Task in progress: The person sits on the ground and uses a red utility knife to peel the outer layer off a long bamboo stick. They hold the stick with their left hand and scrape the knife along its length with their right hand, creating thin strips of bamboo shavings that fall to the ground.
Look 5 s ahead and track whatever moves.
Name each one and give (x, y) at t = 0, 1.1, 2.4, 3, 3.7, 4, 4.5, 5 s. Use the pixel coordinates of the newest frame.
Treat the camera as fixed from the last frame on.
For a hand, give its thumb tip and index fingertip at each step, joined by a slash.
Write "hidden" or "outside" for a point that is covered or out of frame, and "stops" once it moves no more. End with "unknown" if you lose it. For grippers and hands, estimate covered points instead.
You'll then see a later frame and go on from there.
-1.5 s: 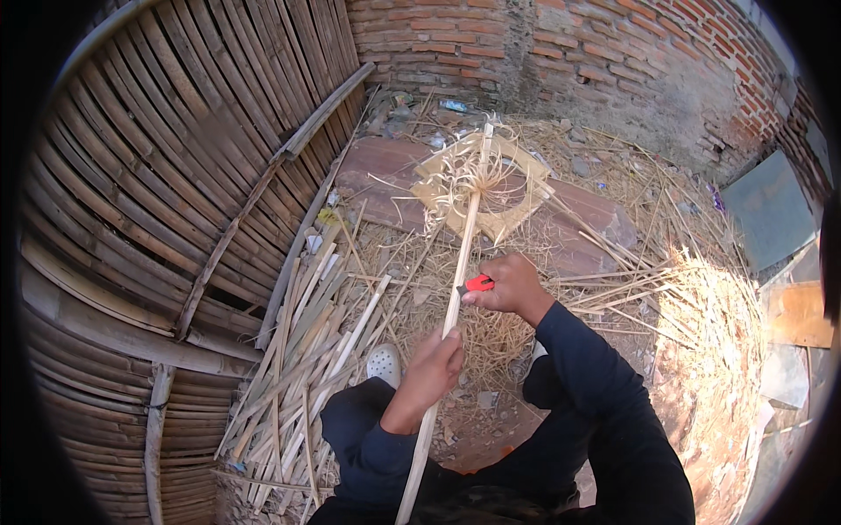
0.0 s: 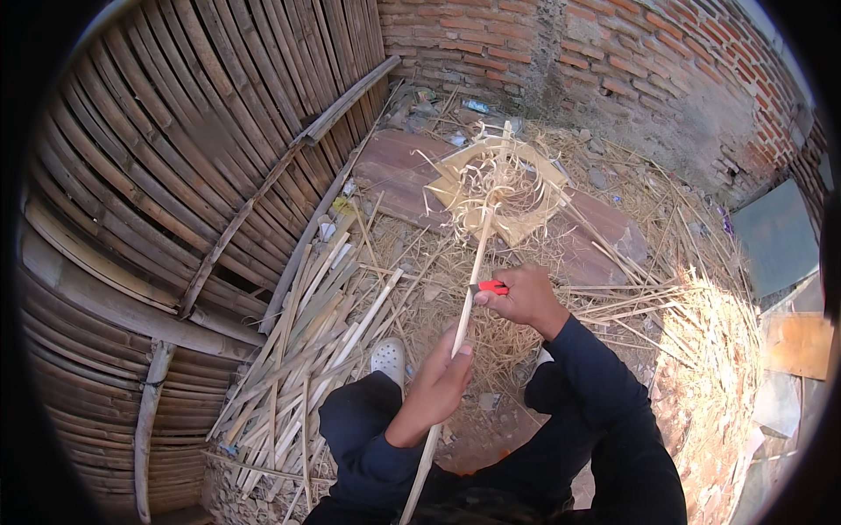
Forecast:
long bamboo stick with curled shavings: (464, 322) (491, 318) (438, 304) (441, 303) (458, 312) (464, 321) (465, 315) (470, 323)
red utility knife: (493, 287) (544, 225) (511, 285) (511, 268) (500, 282) (488, 296) (490, 280) (497, 271)
left hand: (470, 348)/(472, 326) (493, 352)/(495, 326) (434, 323)/(444, 296) (436, 323)/(447, 292) (456, 337)/(462, 303) (463, 345)/(465, 311) (464, 346)/(463, 309) (472, 346)/(469, 308)
right hand: (474, 302)/(503, 295) (521, 220)/(536, 239) (512, 288)/(494, 282) (521, 273)/(504, 282) (483, 288)/(505, 289) (475, 300)/(501, 295) (472, 296)/(502, 283) (482, 278)/(510, 265)

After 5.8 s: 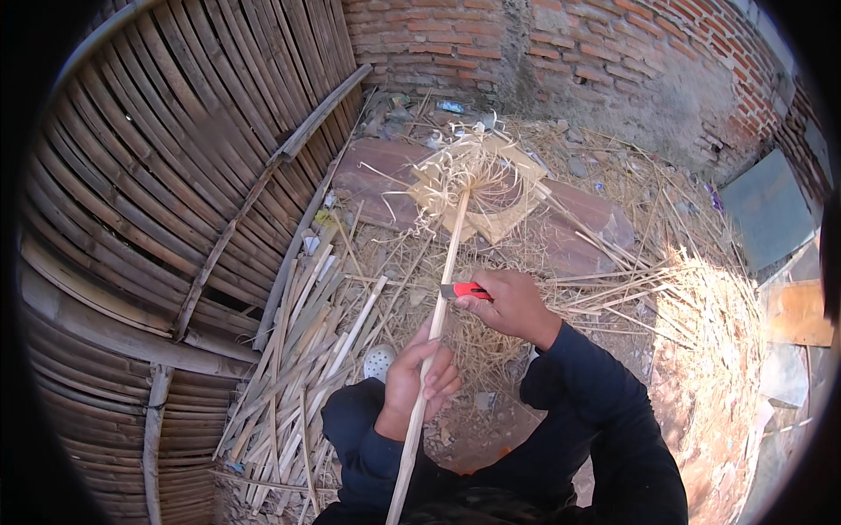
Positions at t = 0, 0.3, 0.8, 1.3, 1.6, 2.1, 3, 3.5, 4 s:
red utility knife: (470, 290) (479, 269) (466, 284) (470, 277) (467, 291) (471, 279) (451, 333) (471, 277) (463, 295)
left hand: (434, 343)/(447, 311) (441, 349)/(454, 316) (439, 353)/(446, 315) (435, 361)/(443, 323) (435, 363)/(442, 325) (440, 373)/(444, 332) (422, 366)/(443, 341) (437, 368)/(451, 342) (437, 371)/(449, 346)
right hand: (461, 298)/(481, 290) (461, 283)/(489, 280) (447, 301)/(476, 282) (458, 281)/(481, 280) (451, 291)/(476, 283) (455, 285)/(479, 282) (436, 348)/(465, 330) (450, 292)/(479, 286) (447, 304)/(474, 295)

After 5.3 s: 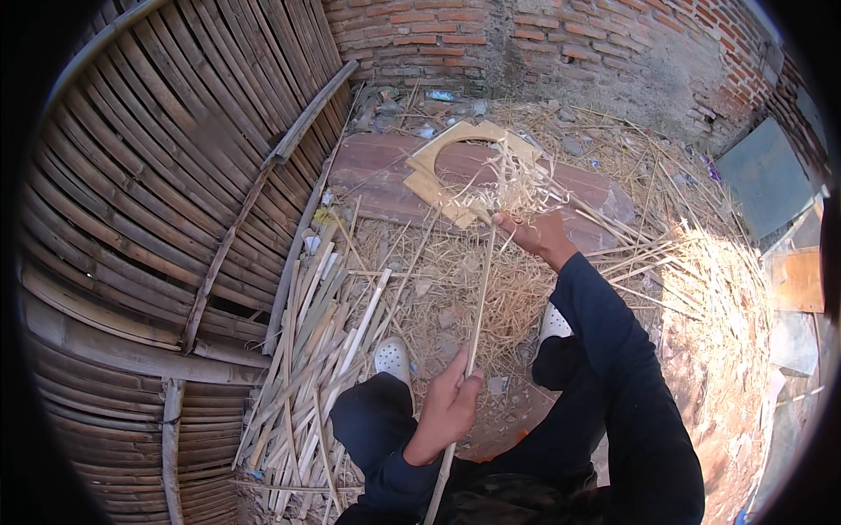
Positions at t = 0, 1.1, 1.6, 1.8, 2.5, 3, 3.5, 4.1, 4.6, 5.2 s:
long bamboo stick with curled shavings: (477, 328) (457, 326) (461, 328) (446, 318) (465, 324) (484, 330) (450, 326) (483, 325) (472, 319) (477, 264)
red utility knife: (513, 222) (480, 248) (498, 221) (483, 262) (490, 253) (518, 222) (472, 308) (515, 218) (497, 236) (500, 235)
left hand: (474, 375)/(472, 341) (458, 365)/(466, 335) (460, 354)/(474, 338) (440, 344)/(463, 336) (468, 354)/(477, 337) (485, 370)/(493, 351) (444, 357)/(472, 347) (473, 359)/(498, 353) (466, 349)/(490, 345) (483, 280)/(485, 260)
right hand: (492, 227)/(505, 225) (463, 258)/(488, 253) (481, 219)/(507, 241) (464, 271)/(497, 276) (470, 270)/(494, 265) (495, 227)/(518, 232) (460, 317)/(490, 300) (497, 221)/(525, 227) (481, 234)/(492, 249) (485, 237)/(497, 243)

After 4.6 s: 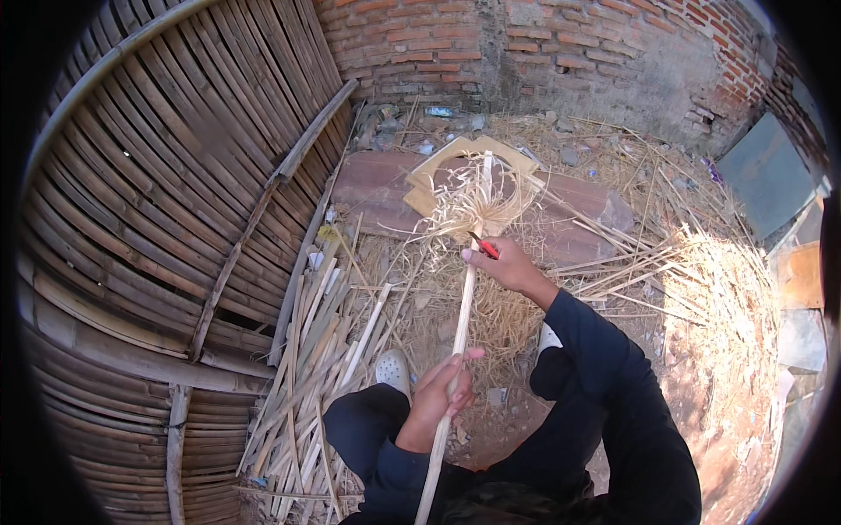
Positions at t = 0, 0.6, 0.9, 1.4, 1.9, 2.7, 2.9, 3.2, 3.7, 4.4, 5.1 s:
long bamboo stick with curled shavings: (461, 328) (462, 275) (471, 303) (460, 310) (440, 311) (479, 318) (455, 304) (442, 303) (447, 304) (443, 310) (442, 313)
red utility knife: (488, 248) (488, 247) (501, 221) (506, 220) (470, 261) (521, 211) (499, 232) (464, 279) (473, 263) (483, 270) (465, 290)
left hand: (455, 357)/(480, 353) (468, 291)/(472, 271) (475, 319)/(477, 298) (457, 337)/(461, 317) (441, 329)/(450, 310) (477, 343)/(486, 326) (448, 322)/(466, 318) (438, 323)/(453, 335) (448, 337)/(455, 347) (436, 328)/(451, 338) (443, 333)/(454, 345)
right hand: (471, 246)/(484, 261) (472, 250)/(486, 255) (485, 227)/(504, 230) (477, 229)/(495, 238) (449, 278)/(476, 269) (502, 210)/(522, 217) (475, 233)/(494, 246) (450, 288)/(472, 281) (457, 273)/(481, 261) (459, 274)/(485, 282) (451, 297)/(477, 289)

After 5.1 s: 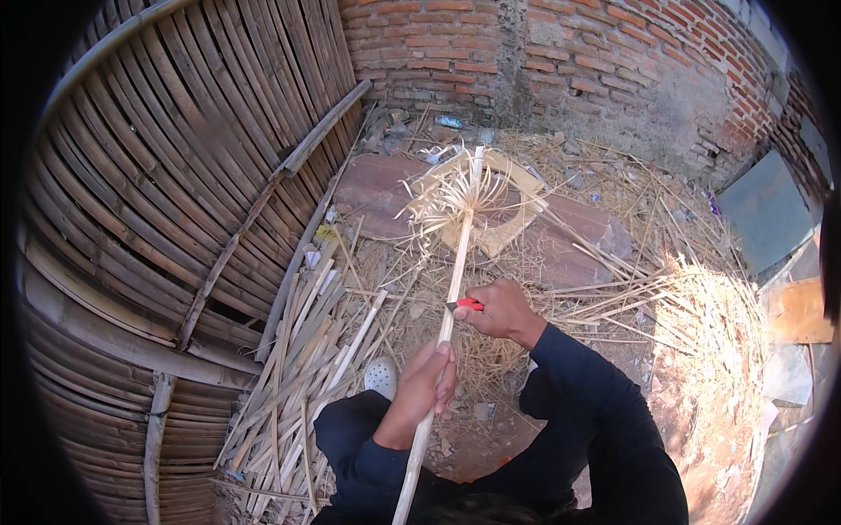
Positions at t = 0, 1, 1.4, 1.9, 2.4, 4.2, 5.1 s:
long bamboo stick with curled shavings: (447, 327) (446, 338) (444, 337) (448, 339) (467, 339) (448, 338) (386, 280)
red utility knife: (469, 304) (480, 275) (470, 302) (479, 287) (516, 238) (484, 270) (498, 266)
left hand: (446, 346)/(457, 360) (450, 365)/(454, 379) (445, 367)/(452, 382) (447, 370)/(454, 382) (461, 382)/(472, 387) (452, 376)/(454, 385) (397, 286)/(402, 306)
right hand: (456, 311)/(481, 304) (469, 273)/(491, 273) (461, 297)/(481, 297) (464, 299)/(486, 293) (499, 240)/(521, 249) (468, 278)/(493, 275) (496, 249)/(506, 288)

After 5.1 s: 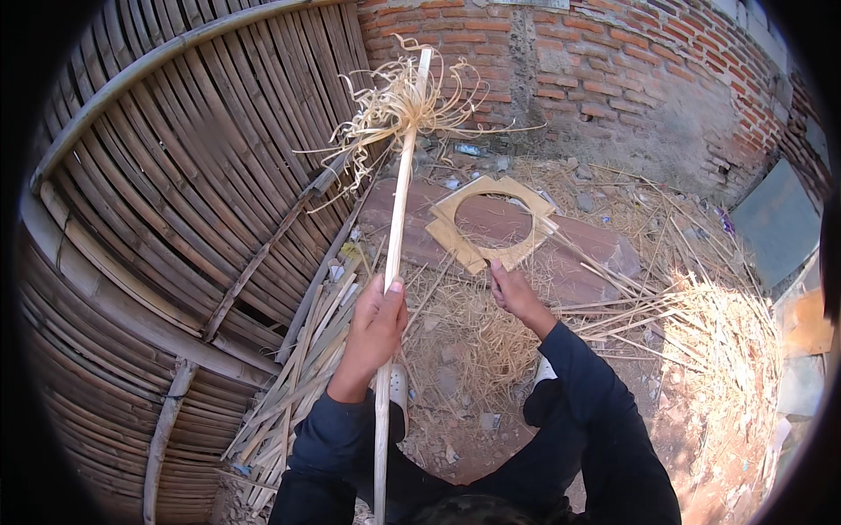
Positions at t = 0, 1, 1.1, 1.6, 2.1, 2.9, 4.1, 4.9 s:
long bamboo stick with curled shavings: (392, 276) (438, 270) (449, 278) (475, 286) (489, 312) (492, 311) (450, 300) (450, 302)
red utility knife: (495, 276) (536, 270) (540, 269) (556, 259) (586, 260) (541, 249) (462, 312) (470, 307)
left hand: (400, 281)/(403, 298) (418, 263)/(430, 251) (429, 280)/(444, 271) (425, 334)/(407, 317) (357, 407)/(354, 392) (481, 339)/(496, 345) (440, 343)/(443, 335) (442, 347)/(453, 342)
right hand: (493, 260)/(502, 296) (530, 243)/(523, 273) (535, 245)/(530, 274) (559, 232)/(551, 259) (593, 232)/(582, 257) (542, 218)/(523, 234) (450, 318)/(472, 312) (453, 321)/(484, 310)

